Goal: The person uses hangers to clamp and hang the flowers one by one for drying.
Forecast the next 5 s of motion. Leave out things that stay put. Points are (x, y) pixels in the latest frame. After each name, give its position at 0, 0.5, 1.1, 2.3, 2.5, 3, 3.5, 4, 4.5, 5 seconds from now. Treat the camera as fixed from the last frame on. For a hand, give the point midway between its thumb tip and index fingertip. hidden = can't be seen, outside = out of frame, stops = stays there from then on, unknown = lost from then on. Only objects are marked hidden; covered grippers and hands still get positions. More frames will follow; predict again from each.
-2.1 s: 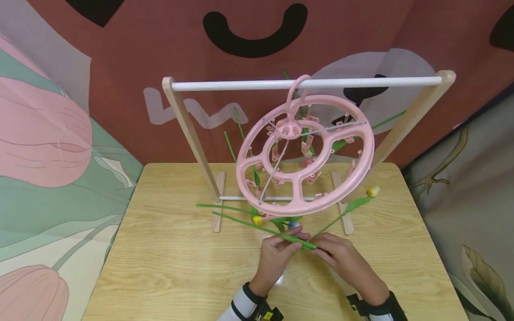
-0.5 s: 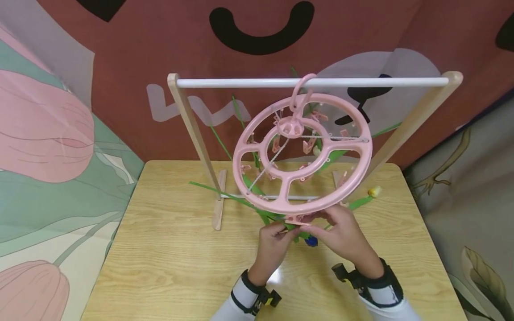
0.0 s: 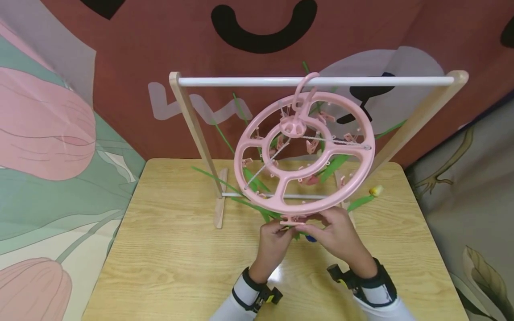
dark blue tulip: (273, 215) (273, 216) (265, 214) (237, 204) (239, 203) (244, 194) (253, 204) (280, 217) stops
yellow tulip: (352, 207) (352, 207) (352, 207) (352, 207) (352, 207) (352, 207) (348, 213) (348, 212) (348, 216) (345, 222)
left hand: (302, 223) (303, 223) (294, 224) (259, 205) (259, 204) (263, 205) (268, 216) (269, 233) (286, 245) (297, 243)
right hand: (300, 218) (302, 217) (328, 196) (292, 213) (297, 228) (325, 234) (340, 223) (344, 220) (342, 222) (330, 228)

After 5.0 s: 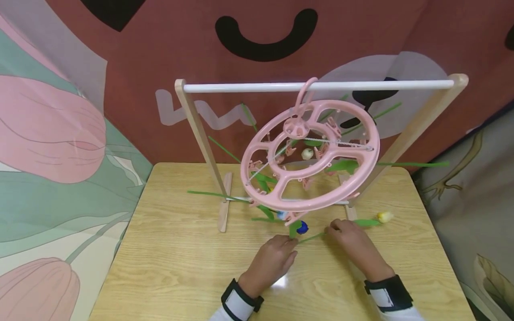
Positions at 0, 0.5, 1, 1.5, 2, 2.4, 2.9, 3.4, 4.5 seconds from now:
yellow tulip: (348, 226) (339, 235) (313, 243) (308, 237) (301, 235) (295, 232) (290, 233) (293, 232) (302, 227)
left hand: (300, 247) (296, 243) (279, 242) (268, 237) (297, 258) (309, 241) (308, 237) (315, 244) (317, 244)
right hand: (334, 233) (317, 239) (320, 242) (334, 241) (334, 242) (325, 240) (338, 223) (352, 185) (341, 186)

